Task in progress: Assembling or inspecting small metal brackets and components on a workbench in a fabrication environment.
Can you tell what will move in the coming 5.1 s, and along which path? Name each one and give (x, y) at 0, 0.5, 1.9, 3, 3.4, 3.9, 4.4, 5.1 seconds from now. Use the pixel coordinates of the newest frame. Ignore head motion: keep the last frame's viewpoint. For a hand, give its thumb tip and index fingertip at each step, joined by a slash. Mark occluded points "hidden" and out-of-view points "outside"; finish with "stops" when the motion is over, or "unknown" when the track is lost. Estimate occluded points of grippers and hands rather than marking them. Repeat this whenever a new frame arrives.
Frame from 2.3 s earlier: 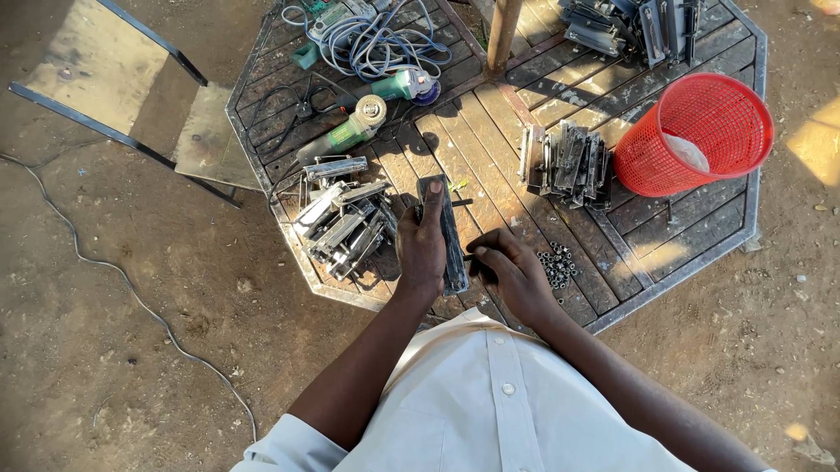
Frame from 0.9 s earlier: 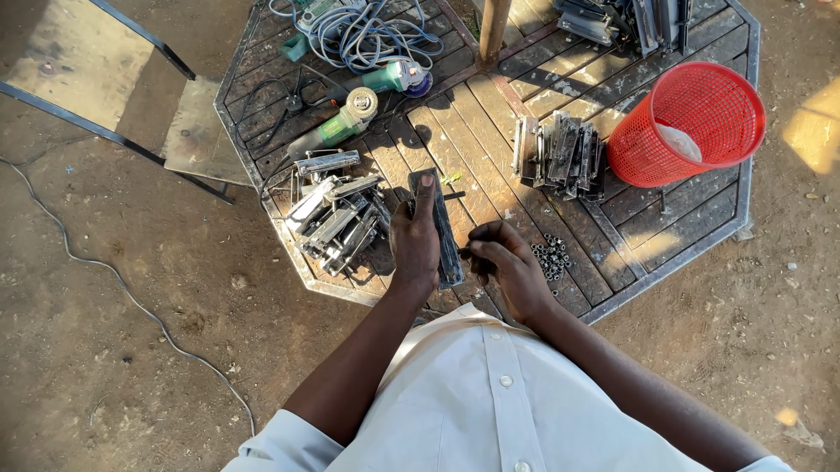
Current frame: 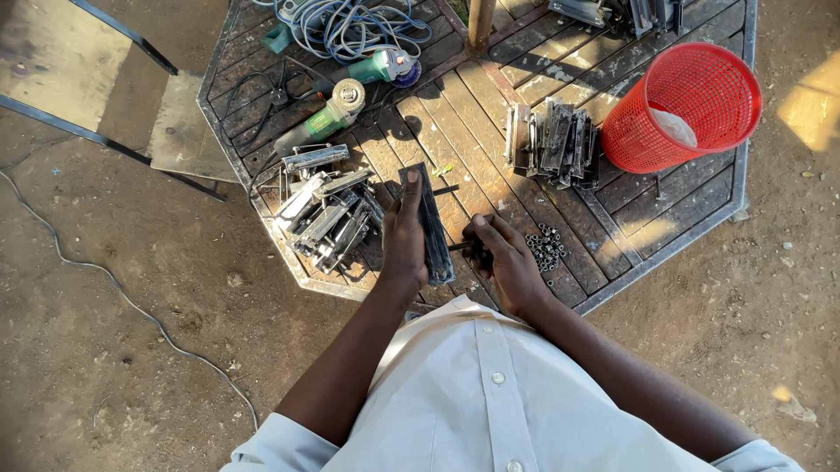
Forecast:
dark metal bracket with bolts: (430, 226) (440, 227) (445, 239) (417, 226) (414, 225) (419, 226) (424, 227) (425, 232)
handful of small steel nuts: (475, 249) (478, 251) (477, 230) hidden hidden hidden hidden hidden
left hand: (418, 175)/(412, 198) (435, 197)/(433, 187) (431, 184)/(441, 210) (373, 175)/(391, 194) (372, 173)/(399, 190) (373, 172)/(403, 192) (378, 173)/(406, 194) (389, 183)/(387, 203)
right hand: (476, 221)/(468, 233) (474, 222)/(470, 231) (473, 200)/(461, 210) (444, 263)/(439, 258) (446, 253)/(437, 254) (447, 248)/(436, 253) (458, 245)/(443, 253) (452, 254)/(449, 263)

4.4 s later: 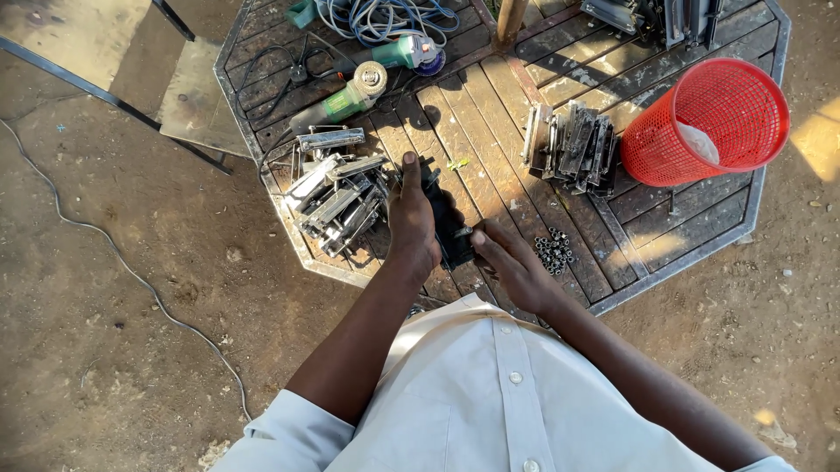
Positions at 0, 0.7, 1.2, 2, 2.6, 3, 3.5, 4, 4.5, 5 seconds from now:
dark metal bracket with bolts: (444, 216) (440, 222) (441, 222) (438, 221) (438, 221) (438, 222) (408, 217) (313, 164) (314, 163) (313, 178)
handful of small steel nuts: hidden hidden hidden hidden hidden hidden (494, 270) (505, 291) (492, 286) (508, 276)
left hand: (403, 156)/(428, 181) (410, 168)/(403, 189) (419, 168)/(403, 186) (416, 171)/(400, 190) (417, 166)/(400, 187) (417, 167)/(401, 190) (394, 167)/(377, 186) (337, 157)/(294, 154) (343, 162)/(289, 147) (364, 190)/(322, 167)
right hand: (478, 237)/(461, 244) (469, 246)/(464, 254) (467, 251)/(464, 251) (469, 246)/(465, 249) (469, 241)/(465, 252) (467, 247)/(465, 253) (482, 252)/(484, 251) (492, 270)/(490, 272) (483, 279)/(477, 276) (510, 275)/(504, 266)

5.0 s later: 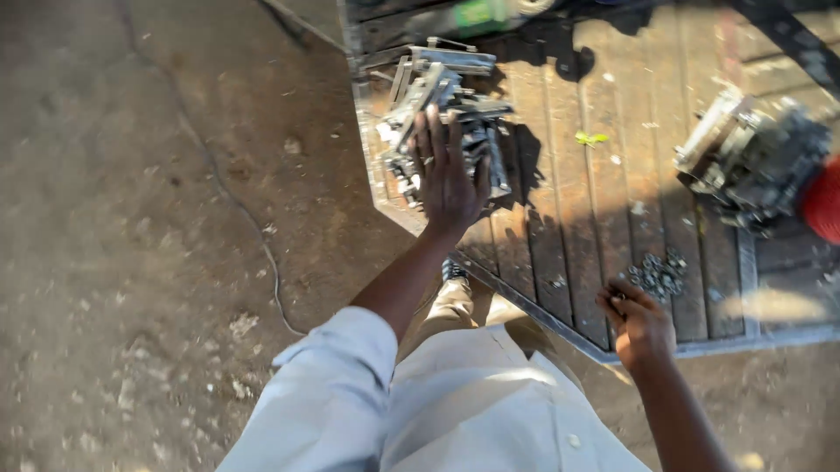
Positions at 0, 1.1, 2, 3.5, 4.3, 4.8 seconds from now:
dark metal bracket with bolts: (765, 157) (765, 157) (820, 198) (577, 237) (660, 250) (666, 263)
handful of small steel nuts: (616, 299) hidden hidden (645, 297) (769, 327) (759, 355)
left hand: (494, 155)/(457, 113) (599, 282)/(591, 257) (636, 278)/(622, 257) (641, 273)/(601, 246) (769, 301)/(712, 267) (768, 318)/(718, 287)
right hand: (620, 299)/(616, 285) (723, 275)/(764, 275) outside (675, 286)/(639, 273) (768, 322)/(774, 301) (795, 336)/(777, 317)

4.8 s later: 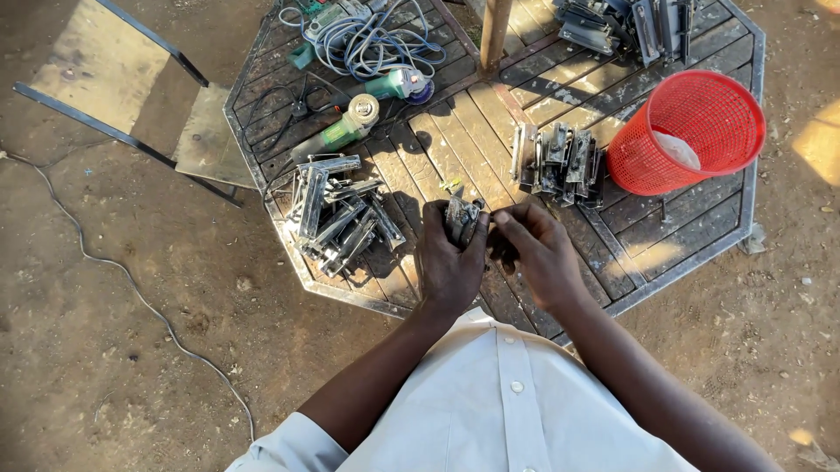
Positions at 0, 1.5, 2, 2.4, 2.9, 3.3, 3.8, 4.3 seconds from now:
dark metal bracket with bolts: (462, 226) (464, 226) (466, 229) (464, 228) (461, 228) (436, 226) stops
left hand: (480, 215)/(456, 212) (484, 216)/(459, 215) (486, 217)/(459, 219) (485, 215)/(460, 220) (482, 216)/(458, 220) (453, 210)/(433, 220) stops
right hand: (504, 221)/(499, 218) (511, 211)/(505, 207) (510, 216)/(497, 221) (505, 215)/(494, 214) (505, 212)/(499, 225) (478, 254)/(474, 262) (479, 264)/(479, 255) (475, 267)/(472, 262)

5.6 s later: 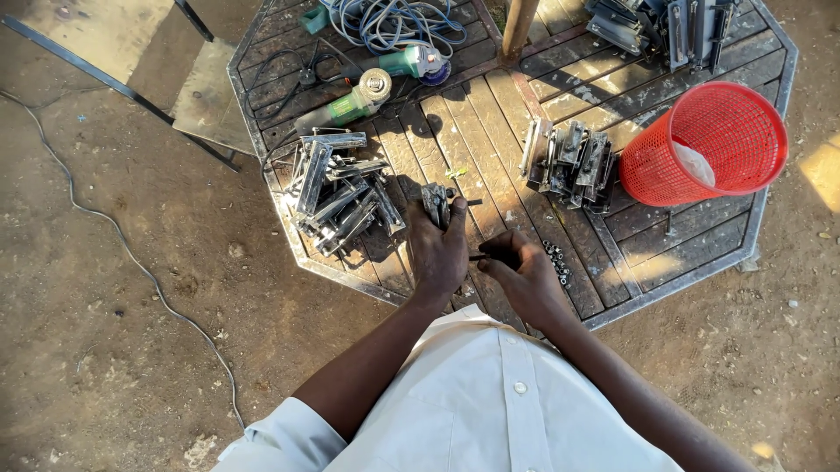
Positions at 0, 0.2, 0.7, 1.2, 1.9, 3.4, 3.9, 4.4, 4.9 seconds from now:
dark metal bracket with bolts: (438, 211) (437, 210) (436, 209) (437, 207) (434, 206) (444, 242) stops
left hand: (458, 200)/(436, 205) (455, 199)/(434, 202) (452, 197)/(428, 198) (454, 193)/(427, 196) (452, 192)/(433, 200) (415, 203)/(417, 214) (410, 201)/(413, 214) (419, 195)/(428, 212) (414, 196)/(418, 210)
right hand: (482, 259)/(485, 252) (484, 251)/(481, 252) (487, 260)/(492, 247) (490, 248)/(491, 245) (490, 245)/(485, 249) (482, 270)/(464, 272) (486, 274)/(464, 266) (490, 256)/(469, 268) (485, 264)/(465, 259)

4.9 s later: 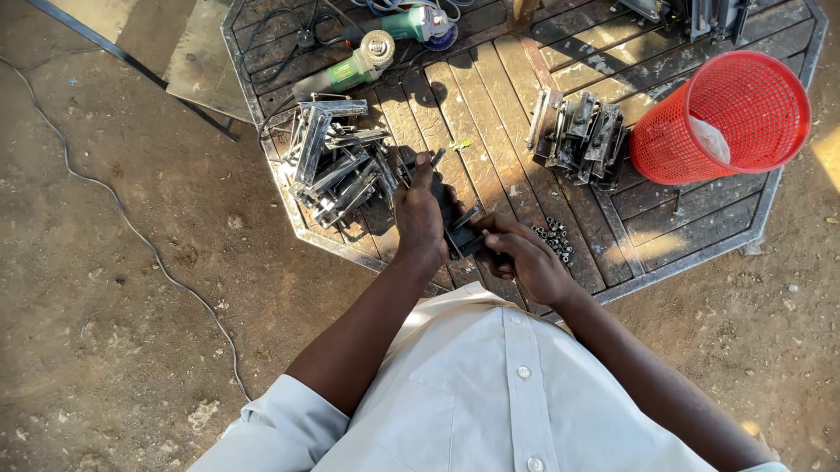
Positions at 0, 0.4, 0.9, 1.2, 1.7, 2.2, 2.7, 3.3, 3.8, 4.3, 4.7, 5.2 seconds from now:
dark metal bracket with bolts: (448, 208) (446, 210) (450, 211) (450, 212) (450, 216) (479, 221) (483, 233) (480, 236) (491, 240) (489, 247) (498, 247) (525, 258)
left hand: (417, 164)/(421, 180) (412, 163)/(421, 182) (413, 161)/(427, 180) (411, 168)/(423, 186) (414, 170)/(423, 185) (451, 162)/(464, 171) (472, 174)/(495, 178) (464, 172)/(501, 183) (475, 178)/(506, 179) (482, 179)/(503, 175) (482, 191)/(516, 187) (511, 196)/(530, 195)
right hand: (489, 236)/(468, 231) (490, 234)/(469, 231) (497, 228)/(468, 232) (497, 240)/(471, 234) (495, 224)/(470, 240) (517, 170)/(497, 175) (493, 168)/(481, 190) (498, 192)/(487, 177) (517, 185)/(490, 184) (513, 192)/(493, 180) (523, 196)/(507, 179) (552, 207)/(534, 187)

